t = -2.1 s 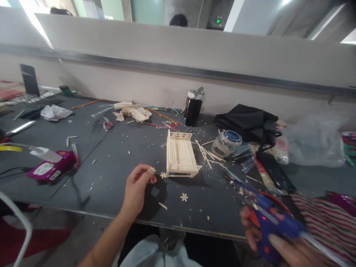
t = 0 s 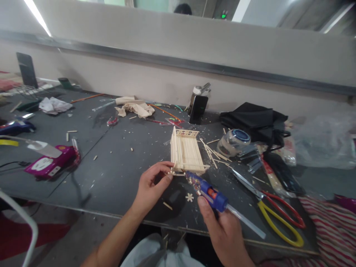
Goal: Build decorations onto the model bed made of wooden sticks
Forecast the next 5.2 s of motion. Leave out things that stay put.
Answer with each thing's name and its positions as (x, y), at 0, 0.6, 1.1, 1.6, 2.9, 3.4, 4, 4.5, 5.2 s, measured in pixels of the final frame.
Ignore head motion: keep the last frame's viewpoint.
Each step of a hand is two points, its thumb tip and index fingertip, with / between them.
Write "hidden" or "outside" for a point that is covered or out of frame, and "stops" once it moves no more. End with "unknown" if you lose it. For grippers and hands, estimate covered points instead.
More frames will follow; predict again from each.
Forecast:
blue hot glue gun: (211, 194) (212, 195) (213, 195) (224, 212) (246, 227) stops
small wooden flower: (172, 172) (172, 172) (172, 173) (167, 169) (193, 194) (186, 187) (183, 168) stops
left hand: (172, 175)/(173, 176) (172, 174)/(172, 176) (172, 175)/(173, 176) (166, 171)/(168, 173) (180, 192)/(184, 192) (181, 188)/(182, 190) (174, 174)/(175, 162) (180, 173)/(181, 166) (182, 170)/(181, 167)
right hand: (200, 202)/(197, 196) (201, 203)/(199, 197) (203, 202)/(200, 197) (226, 214)/(224, 204) (198, 196)/(195, 196) (194, 190)/(191, 183) (190, 172)/(188, 169) (188, 169)/(187, 167) (189, 171)/(189, 169)

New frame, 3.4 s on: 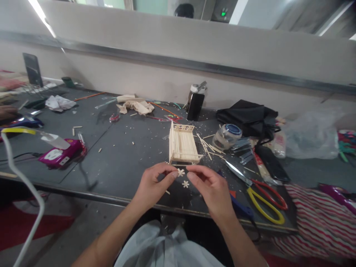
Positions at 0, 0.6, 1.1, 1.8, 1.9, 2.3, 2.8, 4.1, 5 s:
blue hot glue gun: (238, 205) (238, 205) (238, 205) (238, 205) (238, 205) (238, 205) (238, 205) (222, 193) (225, 192)
small wooden flower: (181, 172) (179, 157) stops
left hand: (176, 173)/(178, 174) (171, 162)/(172, 152) (176, 161)/(178, 156) (178, 159)/(177, 157) stops
right hand: (188, 174)/(186, 169) (185, 160)/(184, 158) (183, 158)/(182, 156) (185, 160)/(185, 159) (185, 161)/(184, 160) (184, 162)/(182, 161) (190, 159)/(188, 152) (220, 202)/(225, 183) (191, 166)/(188, 161)

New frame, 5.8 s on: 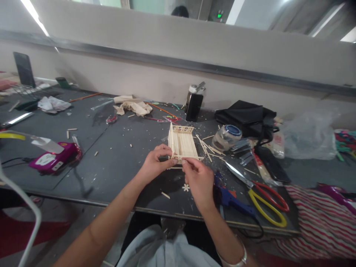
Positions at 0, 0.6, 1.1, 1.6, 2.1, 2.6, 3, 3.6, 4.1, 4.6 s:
right hand: (184, 161)/(181, 159) (183, 162)/(181, 161) (184, 161)/(181, 161) (184, 161)/(181, 161) (184, 161)/(181, 161) (186, 161)/(182, 160) (185, 162)/(182, 159) (186, 165)/(182, 160) (188, 168)/(185, 162) (208, 192)/(204, 183)

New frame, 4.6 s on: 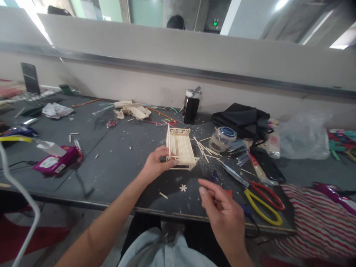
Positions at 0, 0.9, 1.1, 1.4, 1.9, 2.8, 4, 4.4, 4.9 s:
small wooden flower: hidden hidden hidden (164, 169) (162, 170) (186, 185) (194, 182) (197, 197) (192, 189)
small wooden flower: (183, 188) (183, 188) (183, 188) (183, 188) (188, 191) (195, 183) (196, 182) (197, 202) (195, 188)
left hand: (178, 162)/(177, 159) (176, 163)/(175, 157) (167, 164)/(167, 154) (152, 176)/(154, 176) (160, 171)/(162, 170) (190, 189)/(188, 181) (194, 179)/(196, 182) (198, 196)/(202, 192) (192, 193)/(190, 192)
right hand: (203, 190)/(200, 182) (207, 198)/(203, 192) (207, 197)/(203, 190) (187, 189)/(184, 182) (190, 190)/(189, 192) (198, 183)/(196, 182) (200, 182)/(196, 184) (198, 202)/(192, 198) (195, 191)/(194, 191)

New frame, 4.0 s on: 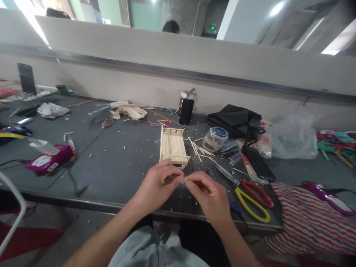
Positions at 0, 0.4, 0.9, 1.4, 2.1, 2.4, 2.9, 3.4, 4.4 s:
small wooden flower: (182, 179) (184, 193) (180, 186) (183, 189) (181, 184) (181, 187) (177, 189) stops
small wooden flower: (185, 179) (184, 199) (183, 186) (184, 189) hidden hidden hidden hidden hidden
short thin wooden stick: hidden hidden hidden hidden hidden hidden (212, 156) (189, 208) (182, 190)
left hand: (182, 177)/(185, 179) (184, 192)/(189, 189) (180, 189)/(179, 189) (183, 187)/(182, 192) (181, 184)/(178, 190) (182, 187)/(181, 192) (173, 190)/(172, 191) (189, 204)/(189, 212) (180, 190)/(183, 195)
right hand: (188, 180)/(185, 181) (185, 198)/(181, 195) (183, 188)/(183, 189) (185, 186)/(184, 189) (207, 177)/(203, 175) (218, 158)/(216, 161) (213, 161)/(213, 162) (195, 210)/(191, 213) (249, 196)/(247, 182)

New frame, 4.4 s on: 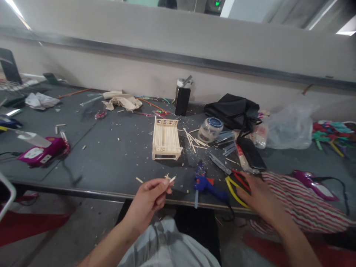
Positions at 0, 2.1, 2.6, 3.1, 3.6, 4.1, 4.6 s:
scissors with yellow and red handles: (233, 178) (186, 239) (186, 240) (185, 241) (191, 233) (186, 220) (187, 213)
short thin wooden stick: (172, 179) (171, 205) (172, 211) (173, 214) hidden hidden hidden
left hand: (170, 180)/(173, 185) (171, 205)/(175, 207) (171, 213)/(177, 213) (173, 215)/(179, 217) (179, 205)/(181, 217) (177, 197)/(176, 205) (177, 194)/(176, 201)
right hand: (238, 184)/(237, 172) (176, 237)/(171, 233) (172, 244)/(170, 244) (175, 255)/(176, 257) (183, 239)/(176, 224) (178, 233)/(173, 222) (176, 213)/(176, 225)

